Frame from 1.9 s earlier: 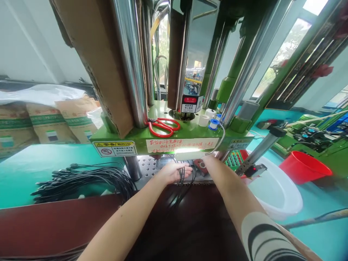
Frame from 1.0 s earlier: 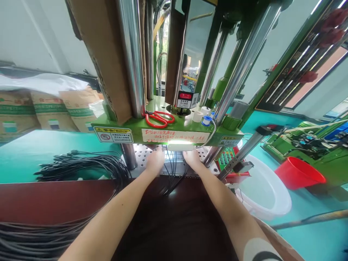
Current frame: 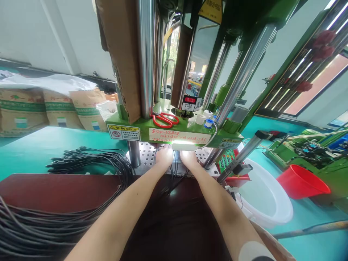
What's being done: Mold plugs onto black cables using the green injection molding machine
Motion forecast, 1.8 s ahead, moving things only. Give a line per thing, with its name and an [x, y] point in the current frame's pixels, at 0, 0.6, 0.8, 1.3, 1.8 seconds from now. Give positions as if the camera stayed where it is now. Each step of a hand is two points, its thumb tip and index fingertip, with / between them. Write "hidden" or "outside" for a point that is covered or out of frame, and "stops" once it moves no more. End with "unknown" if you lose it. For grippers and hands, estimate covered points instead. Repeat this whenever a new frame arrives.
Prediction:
left hand: [170, 153]/[171, 151] [175, 153]/[177, 153] [175, 152]/[177, 150] [179, 155]/[178, 150] [173, 154]/[173, 149]

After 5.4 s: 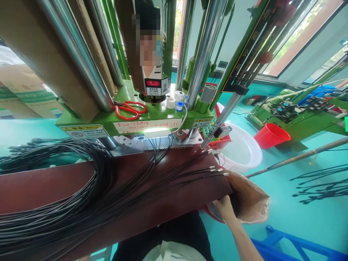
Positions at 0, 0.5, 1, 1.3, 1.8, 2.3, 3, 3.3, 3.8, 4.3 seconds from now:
bunch of black cables: [188, 171] [188, 171] [188, 171] [188, 171] [192, 169] [209, 185] [191, 202] [186, 206] [173, 198] [170, 198]
metal connector holder bar: hidden hidden hidden hidden hidden hidden hidden hidden [182, 143] [182, 164]
right hand: [210, 195]/[212, 186] [211, 196]/[213, 188] [200, 172]/[196, 170] [202, 170]/[201, 170] [209, 177]/[203, 174] [212, 163]/[205, 160] [186, 169]/[172, 164] [173, 178]/[160, 173] [184, 150]/[179, 146] [195, 179]/[190, 177]

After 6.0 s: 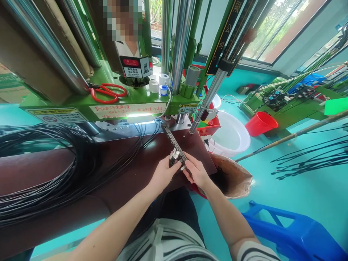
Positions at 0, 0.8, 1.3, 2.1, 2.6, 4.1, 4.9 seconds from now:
bunch of black cables: [173, 165] [165, 169] [165, 169] [160, 171] [162, 174] [159, 175] [159, 174]
metal connector holder bar: [175, 144] [176, 144] [174, 144] [173, 145] [169, 151] stops
left hand: [182, 162]/[178, 164] [174, 156]/[170, 162] [173, 157]/[170, 163] [159, 152]/[161, 158] [167, 157]/[162, 163] [161, 155]/[156, 161] [155, 151]/[151, 161]

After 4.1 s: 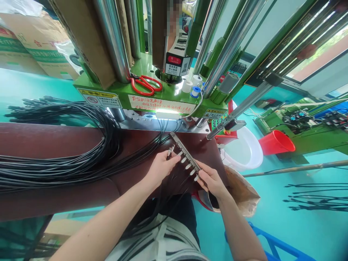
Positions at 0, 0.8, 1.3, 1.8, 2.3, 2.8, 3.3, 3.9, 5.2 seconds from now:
bunch of black cables: [175, 176] [175, 175] [172, 176] [201, 171] [218, 171] [214, 163] [215, 168] [178, 170] [178, 171]
metal connector holder bar: [186, 154] [186, 154] [183, 156] [223, 160] [250, 168] [242, 153] [251, 155] [189, 148] [189, 152]
single black cable with metal connector: hidden hidden hidden [182, 130] [211, 127] hidden [209, 154] hidden hidden
left hand: [181, 156]/[174, 160] [175, 151]/[170, 159] [175, 151]/[169, 160] [186, 129]/[184, 139] [214, 126]/[216, 125] unknown
right hand: [199, 171]/[192, 160] [199, 170]/[192, 160] [195, 174]/[189, 161] [222, 184]/[224, 169] [240, 194]/[245, 179] [234, 178]/[238, 168] [247, 188]/[252, 169] [198, 160]/[197, 159] [200, 154]/[199, 160]

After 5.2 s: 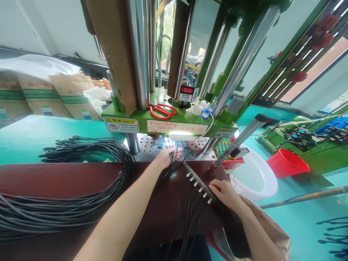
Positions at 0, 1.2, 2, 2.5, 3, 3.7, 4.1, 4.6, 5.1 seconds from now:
bunch of black cables: [174, 159] [171, 155] [176, 156] [178, 152] [189, 163] [183, 206] [93, 247] [58, 153] hidden
metal connector holder bar: hidden hidden [173, 141] [175, 140] [177, 138] [173, 150] [186, 152] [198, 160] [196, 163]
left hand: [177, 148]/[178, 147] [176, 147]/[177, 146] [175, 149]/[177, 147] [176, 146]/[177, 143] [190, 151]/[196, 153] [189, 193]/[190, 202] [127, 178]/[123, 194] [67, 139]/[63, 143] [122, 192]/[114, 201]
right hand: [211, 184]/[210, 190] [179, 139]/[179, 138] [193, 152]/[190, 150] unknown

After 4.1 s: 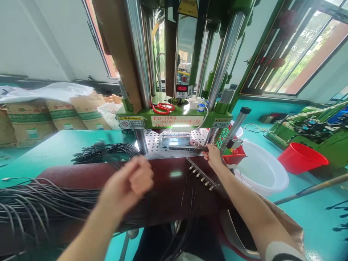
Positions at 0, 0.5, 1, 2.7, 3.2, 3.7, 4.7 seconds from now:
bunch of black cables: [128, 178] [89, 153] hidden hidden hidden hidden hidden
bunch of black cables: [193, 196] [193, 196] hidden [177, 158] stops
metal connector holder bar: [188, 149] [200, 156] [199, 159] [199, 159] [199, 159] hidden hidden
left hand: [140, 160]/[139, 169] [93, 144]/[90, 147] [136, 179]/[131, 186] [183, 145]/[183, 150] [183, 145]/[181, 149] [170, 138]/[172, 140] [173, 138]/[172, 138]
right hand: [207, 144]/[206, 146] [213, 163]/[212, 160] unknown

